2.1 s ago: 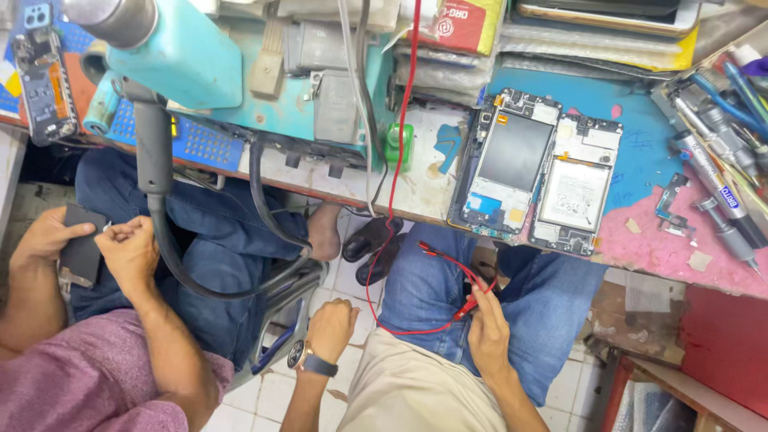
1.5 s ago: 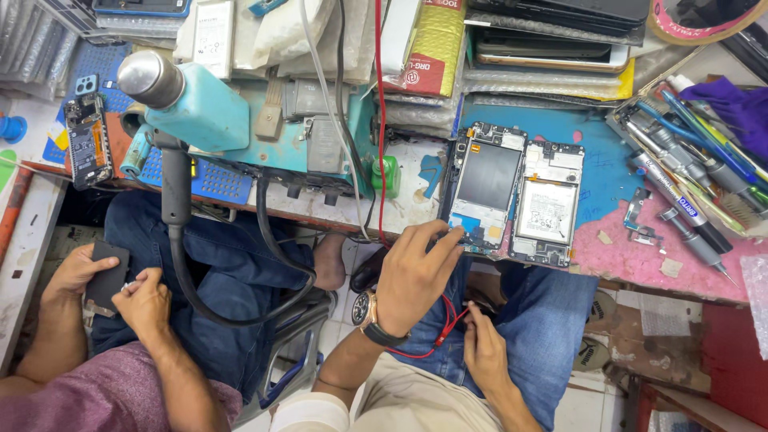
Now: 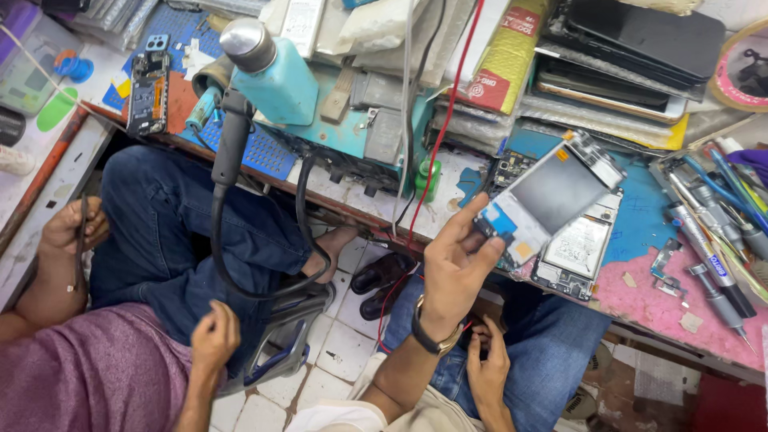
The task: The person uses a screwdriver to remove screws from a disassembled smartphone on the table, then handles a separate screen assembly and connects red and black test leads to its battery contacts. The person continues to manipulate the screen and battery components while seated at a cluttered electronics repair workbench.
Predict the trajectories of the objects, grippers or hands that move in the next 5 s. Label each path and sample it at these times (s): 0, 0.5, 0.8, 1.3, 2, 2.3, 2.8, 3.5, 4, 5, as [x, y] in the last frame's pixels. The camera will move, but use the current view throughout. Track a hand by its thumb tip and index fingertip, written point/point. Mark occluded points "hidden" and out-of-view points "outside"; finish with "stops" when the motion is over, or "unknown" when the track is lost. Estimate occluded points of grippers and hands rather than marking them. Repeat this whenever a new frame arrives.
phone screen assembly with empty battery bay: [552, 198] [494, 386] [477, 383] [484, 369] [481, 373] [480, 364] [476, 370] [480, 402] [498, 421] [537, 423]
left hand: [502, 242]/[486, 194] [439, 348]/[458, 300] [445, 331]/[448, 305] [383, 315]/[384, 307] [391, 283]/[394, 279] [399, 311]/[400, 306] [472, 336]/[472, 317] [477, 357]/[478, 335] [479, 372]/[480, 344] [495, 394]/[511, 385]
right hand: [476, 336]/[487, 318] [530, 362]/[461, 343] [484, 381]/[456, 338] [479, 373]/[465, 326] [488, 372]/[463, 327] [486, 371]/[469, 319] [471, 388]/[478, 329] [470, 416]/[484, 362] [521, 429]/[487, 388] outside/[535, 390]

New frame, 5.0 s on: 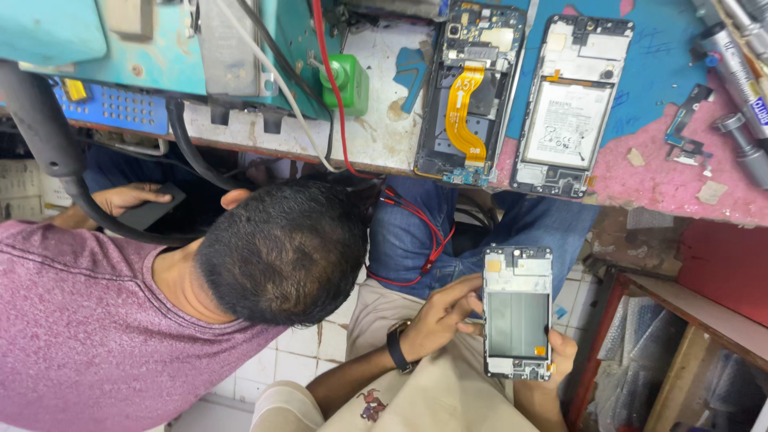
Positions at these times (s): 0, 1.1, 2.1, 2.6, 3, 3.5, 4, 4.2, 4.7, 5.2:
phone screen assembly with empty battery bay: [518, 313] [488, 92] [494, 59] stops
phone screen assembly with white battery: [571, 108] [571, 108] [571, 108] [571, 108] [562, 103] [578, 150] [501, 236] [513, 215] [496, 231] [486, 297]
left hand: [471, 302]/[487, 286] [455, 175]/[448, 134] [376, 178]/[365, 153] [470, 232]/[475, 210] [490, 255]/[501, 238] [490, 267]/[494, 248] [467, 257]/[515, 205] [473, 219]/[528, 175] [476, 242]/[509, 201] [470, 321]/[495, 279]
right hand: [558, 334]/[513, 286] [524, 253]/[516, 201] [477, 292]/[471, 266] [543, 203]/[581, 134] [532, 192]/[543, 141] [571, 221]/[565, 185] [497, 294]/[498, 282] [478, 317]/[528, 286] [601, 244]/[624, 219] [625, 242]/[638, 227]

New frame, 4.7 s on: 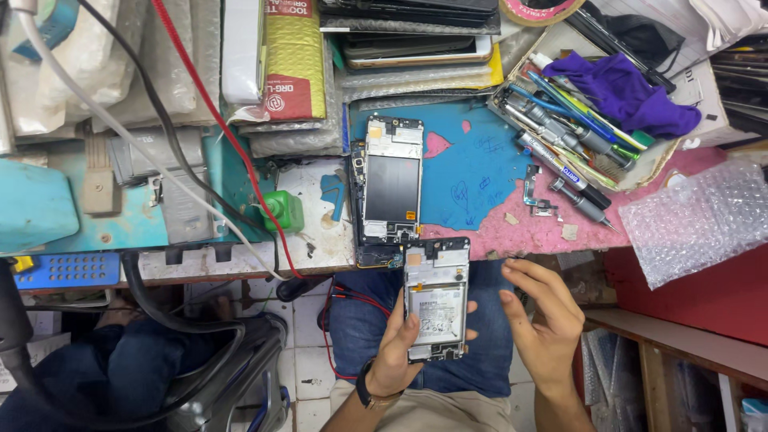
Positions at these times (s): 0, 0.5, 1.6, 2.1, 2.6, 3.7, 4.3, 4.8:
phone screen assembly with empty battery bay: [392, 180] [392, 180] [392, 180] [392, 180] [392, 180] [401, 156] [471, 139] [462, 175]
phone screen assembly with white battery: [436, 299] [447, 359] [436, 359] [431, 360] [427, 359] [421, 354] [414, 359] [418, 353]
bubble wrap pouch: [696, 223] [696, 223] [704, 220] hidden hidden [592, 249] stops
left hand: [414, 312]/[433, 274] [433, 382]/[448, 340] [429, 384]/[439, 342] [424, 394]/[434, 341] [419, 395]/[432, 341] [418, 382]/[421, 330] stops
right hand: [502, 291]/[508, 269] [520, 285]/[522, 272] [683, 265]/[719, 241] unknown

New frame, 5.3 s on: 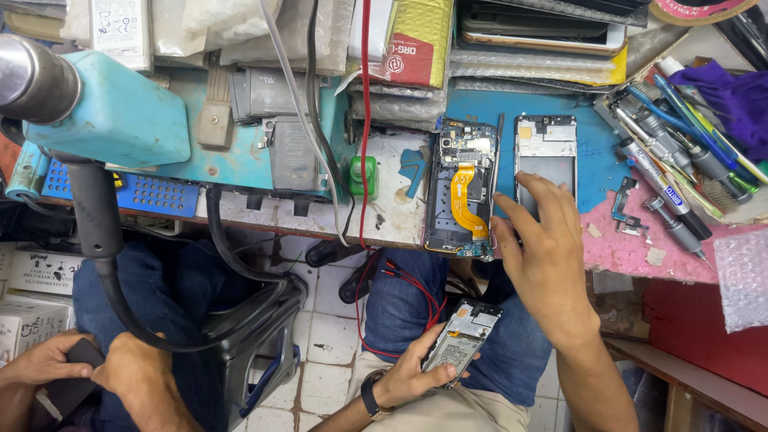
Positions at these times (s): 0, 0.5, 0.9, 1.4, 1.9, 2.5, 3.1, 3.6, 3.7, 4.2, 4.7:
phone screen assembly with white battery: [461, 342] [459, 341] [459, 341] [459, 341] [473, 334] [494, 343] [492, 366] [489, 362] [489, 362] [488, 364] [483, 370]
small dark pry blade: hidden hidden hidden [499, 202] [562, 318] [547, 319] [529, 336] [519, 329] [518, 328] [515, 333] [512, 345]
left hand: [453, 368]/[464, 323] [451, 368]/[461, 321] [451, 370]/[464, 324] [450, 368]/[464, 323] [439, 343]/[461, 285] [485, 370]/[489, 310] [485, 394]/[494, 347] [480, 391]/[490, 343] [478, 391]/[488, 343] [477, 391]/[489, 345] [474, 395]/[486, 357]
right hand: [494, 224]/[500, 194] [474, 205]/[485, 181] [482, 188]/[486, 178] [510, 197]/[522, 199] [573, 319]/[586, 313] [549, 323]/[563, 312] [541, 336]/[541, 321] [533, 335]/[533, 321] [532, 336]/[532, 322] [529, 335]/[528, 320] [529, 347]/[526, 332]

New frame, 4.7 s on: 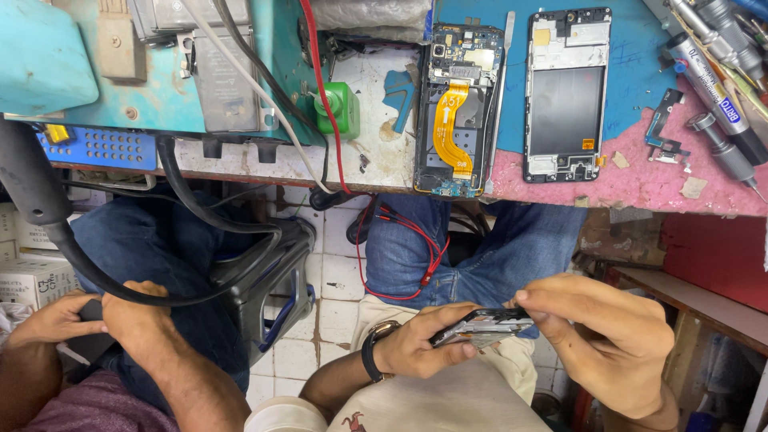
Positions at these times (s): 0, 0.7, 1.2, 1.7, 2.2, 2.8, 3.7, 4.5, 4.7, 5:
phone screen assembly with white battery: [482, 326] [478, 328] [473, 337] [471, 341] [466, 338] [464, 333] [468, 294] [464, 288] stops
small dark pry blade: [514, 304] [505, 306] hidden hidden hidden hidden [498, 284] hidden hidden hidden
left hand: [471, 352]/[486, 312] [466, 352]/[484, 316] [463, 358]/[477, 322] [463, 354]/[473, 329] [463, 355]/[476, 325] [460, 353]/[478, 316] [458, 307]/[476, 265] [453, 304]/[463, 254] stops
right hand: [533, 305]/[531, 289] [531, 315]/[524, 300] [530, 328]/[526, 310] [531, 336]/[525, 318] [521, 337]/[517, 317] [526, 335]/[514, 315] [500, 252]/[498, 228] [529, 284]/[535, 273] [484, 282]/[508, 271] [482, 270]/[494, 263]

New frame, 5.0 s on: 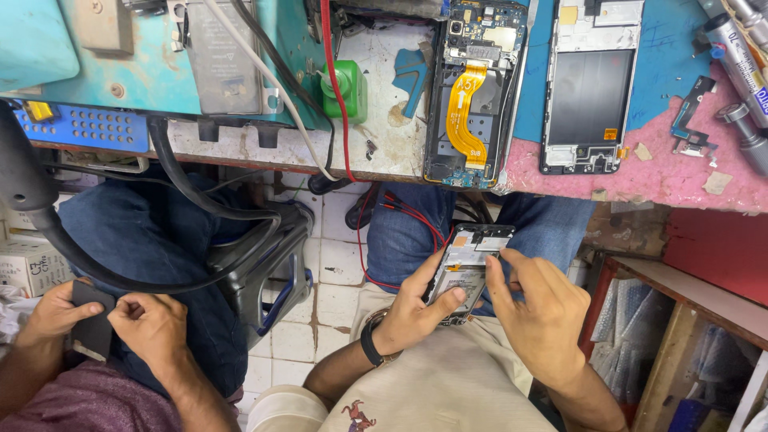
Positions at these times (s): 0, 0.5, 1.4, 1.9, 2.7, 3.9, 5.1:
phone screen assembly with white battery: [468, 274] [467, 276] [465, 274] [464, 274] [466, 275] [468, 282] [469, 294]
small dark pry blade: hidden [672, 59] [652, 12] [648, 42] [641, 34] hidden [520, 282]
left hand: [462, 290]/[467, 247] [460, 296]/[467, 246] [458, 291]/[463, 241] [457, 292]/[462, 240] [455, 294]/[462, 244] [460, 302]/[464, 254] [459, 315]/[465, 267]
right hand: [490, 261]/[503, 254] [630, 60]/[635, 48] [612, 21]/outside [606, 38]/[610, 4] [605, 27]/outside [516, 275]/[520, 263] [505, 288]/[517, 269]

